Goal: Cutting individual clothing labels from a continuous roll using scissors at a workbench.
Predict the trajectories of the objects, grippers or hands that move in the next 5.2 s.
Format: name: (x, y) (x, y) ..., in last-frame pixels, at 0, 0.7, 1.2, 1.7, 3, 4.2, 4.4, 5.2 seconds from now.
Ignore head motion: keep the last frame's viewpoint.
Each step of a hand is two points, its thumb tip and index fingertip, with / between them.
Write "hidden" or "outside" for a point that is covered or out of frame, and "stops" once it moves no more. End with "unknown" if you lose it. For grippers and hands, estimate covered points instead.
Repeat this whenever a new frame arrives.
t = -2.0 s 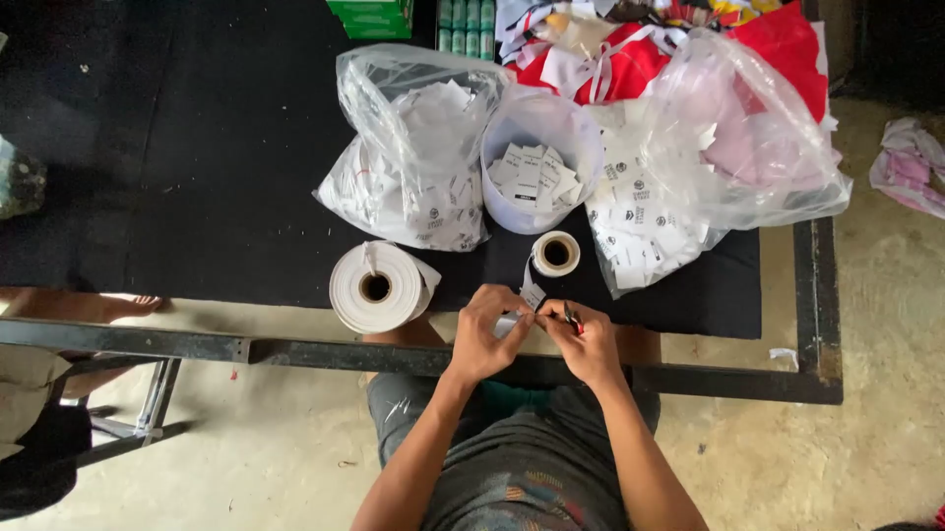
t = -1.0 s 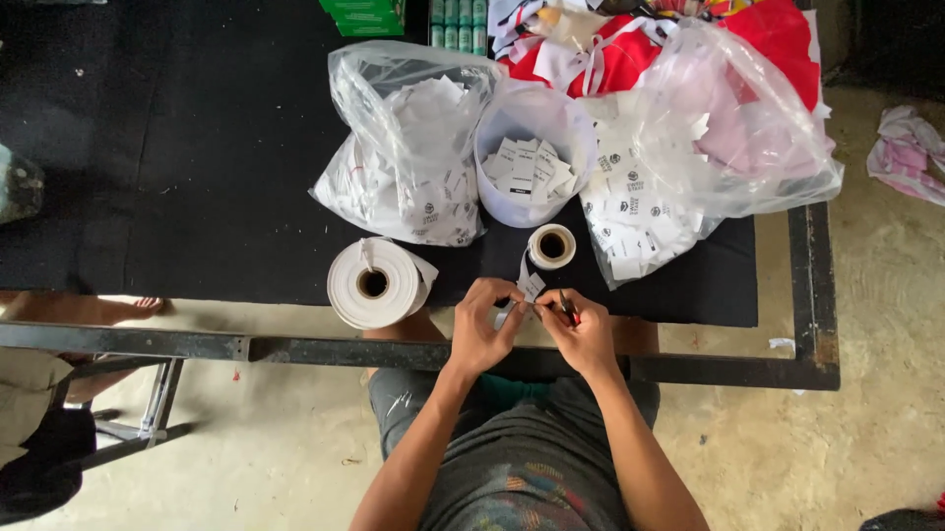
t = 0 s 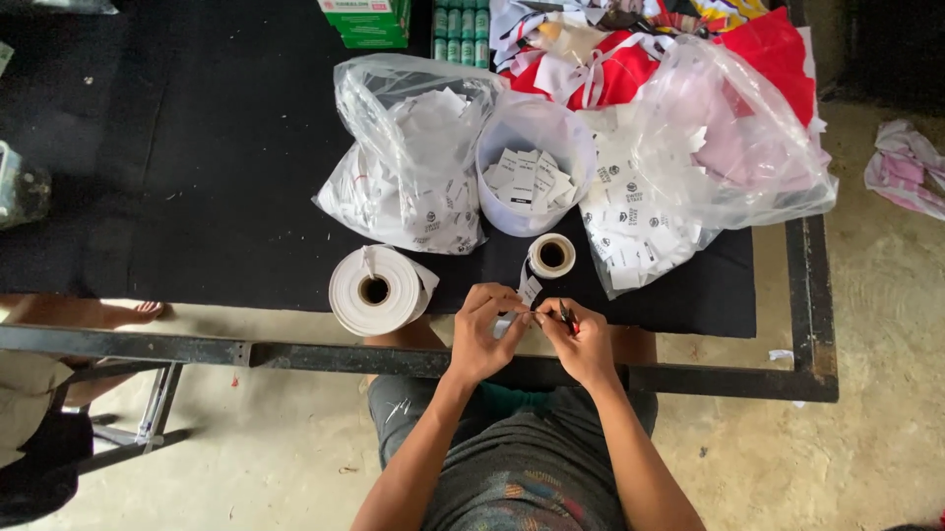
white printed label strip on small roll: (527, 294) (526, 295) (525, 294) (525, 301) (535, 313) (537, 305) (537, 305) (525, 301)
right hand: (542, 316)/(539, 315) (539, 317)/(541, 314) (541, 318)/(541, 315) (546, 310)/(541, 315) (552, 308)/(539, 303) (550, 306)/(551, 289) (549, 308)/(550, 291) (539, 319)/(538, 316)

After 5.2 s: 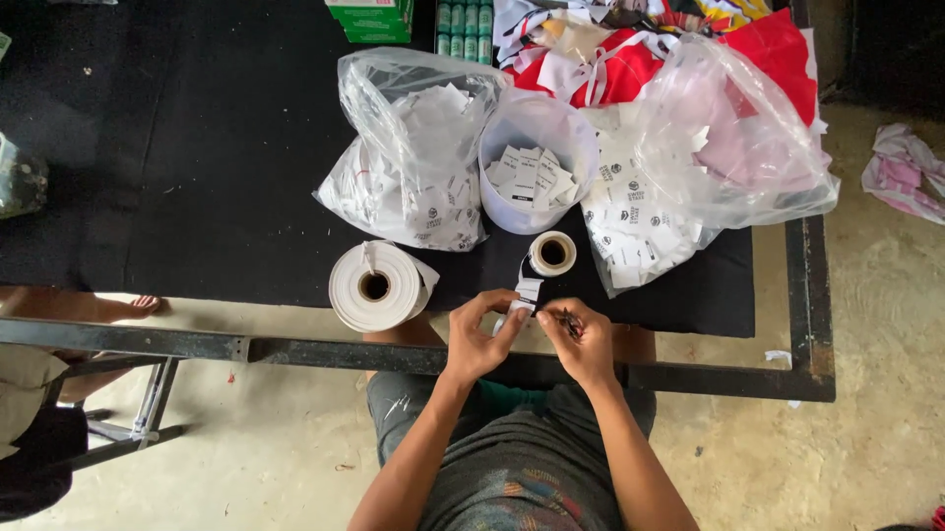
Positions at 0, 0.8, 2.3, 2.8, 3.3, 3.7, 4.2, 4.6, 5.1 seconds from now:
small black and red thread scissors: (570, 324) (570, 323) (565, 328) (566, 325) (569, 323) (568, 320) (574, 322) (576, 323) (551, 309)
left hand: (523, 309)/(519, 296) (511, 300)/(515, 295) (525, 310)/(530, 309) stops
right hand: (539, 316)/(539, 313) (543, 313)/(542, 312) (540, 315)/(539, 315) (541, 308)/(537, 309) (540, 309)/(541, 309) (539, 308)/(543, 309) (545, 306)/(546, 306) (553, 309)/(550, 305) (562, 306)/(544, 314)

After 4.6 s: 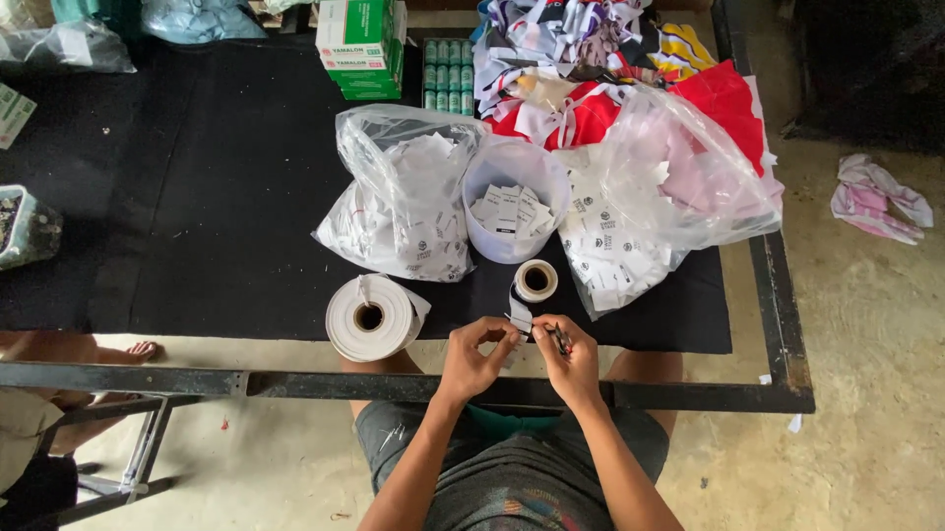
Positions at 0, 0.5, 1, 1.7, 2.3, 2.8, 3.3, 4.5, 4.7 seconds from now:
small black and red thread scissors: (560, 341) (536, 329) (548, 338) stops

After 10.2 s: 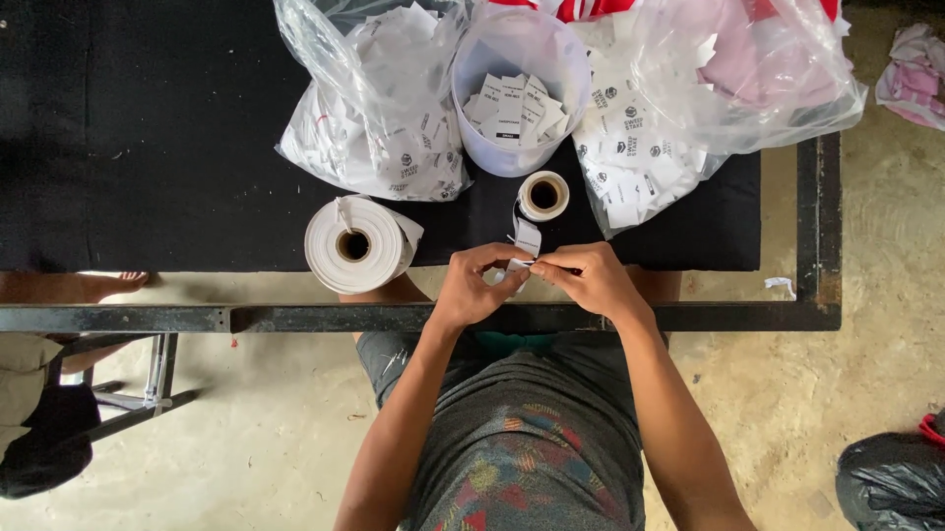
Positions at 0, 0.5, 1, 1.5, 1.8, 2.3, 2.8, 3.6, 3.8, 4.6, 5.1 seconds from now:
small black and red thread scissors: (548, 265) (547, 266) (554, 262) (545, 273) (561, 265) (542, 278) (552, 241) (538, 239) (542, 240) (551, 271) (547, 268)
white printed label strip on small roll: (524, 248) (523, 249) (513, 248) (516, 252) (512, 245) (524, 244) (532, 256) (532, 268) (526, 264) (531, 247) (524, 239)
left hand: (529, 271)/(534, 253) (528, 271)/(531, 255) (510, 259)/(520, 248) (500, 264)/(525, 250) (498, 265)/(509, 229) (519, 289)/(534, 275) (532, 275)/(523, 271) (540, 298)/(539, 284) (533, 291)/(536, 275) (527, 279)/(525, 264) (519, 268)/(520, 259)
right hand: (536, 264)/(527, 263) (536, 264)/(526, 262) (532, 260)/(526, 256) (520, 288)/(537, 286) (533, 275)/(536, 274) (554, 284)/(549, 289) (547, 244)/(529, 226) (531, 239)/(523, 229) (527, 239)/(523, 223) (537, 285)/(539, 260) (535, 279)/(531, 267)

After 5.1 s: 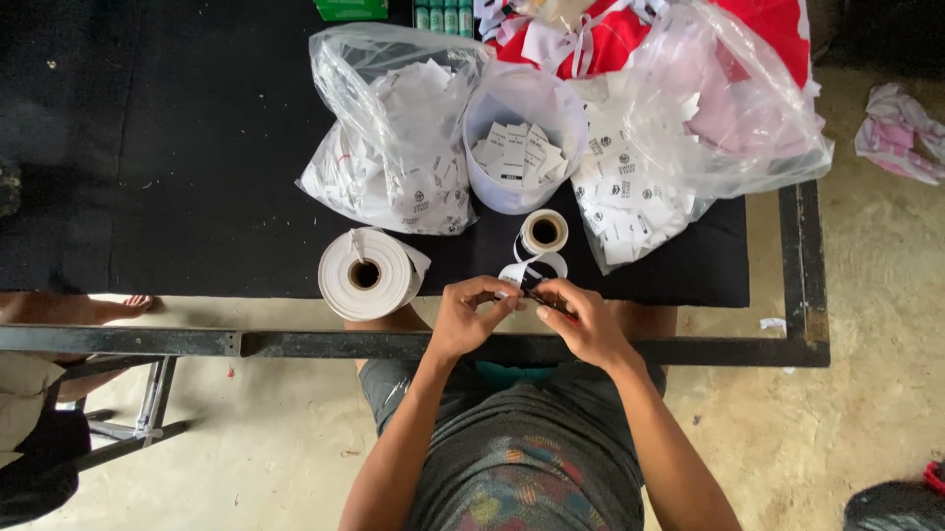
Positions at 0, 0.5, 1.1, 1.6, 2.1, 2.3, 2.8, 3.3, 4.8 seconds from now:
small black and red thread scissors: (548, 301) (539, 309) (538, 311) (546, 308) (543, 307) (543, 305) (542, 307) (526, 308) (529, 307)
left hand: (522, 299)/(523, 291) (510, 297)/(513, 288) (515, 301)/(517, 289) (516, 302)/(520, 286) (516, 305)/(519, 288) (517, 306)/(519, 287) (516, 306)/(521, 289) (492, 295)/(505, 280) (496, 304)/(512, 288)
right hand: (536, 311)/(532, 300) (522, 318)/(522, 305) (520, 314)/(518, 312) (526, 311)/(520, 305) (526, 309)/(516, 302) (527, 308)/(517, 299) (527, 311)/(519, 301) (512, 311)/(504, 302) (513, 309)/(506, 302)

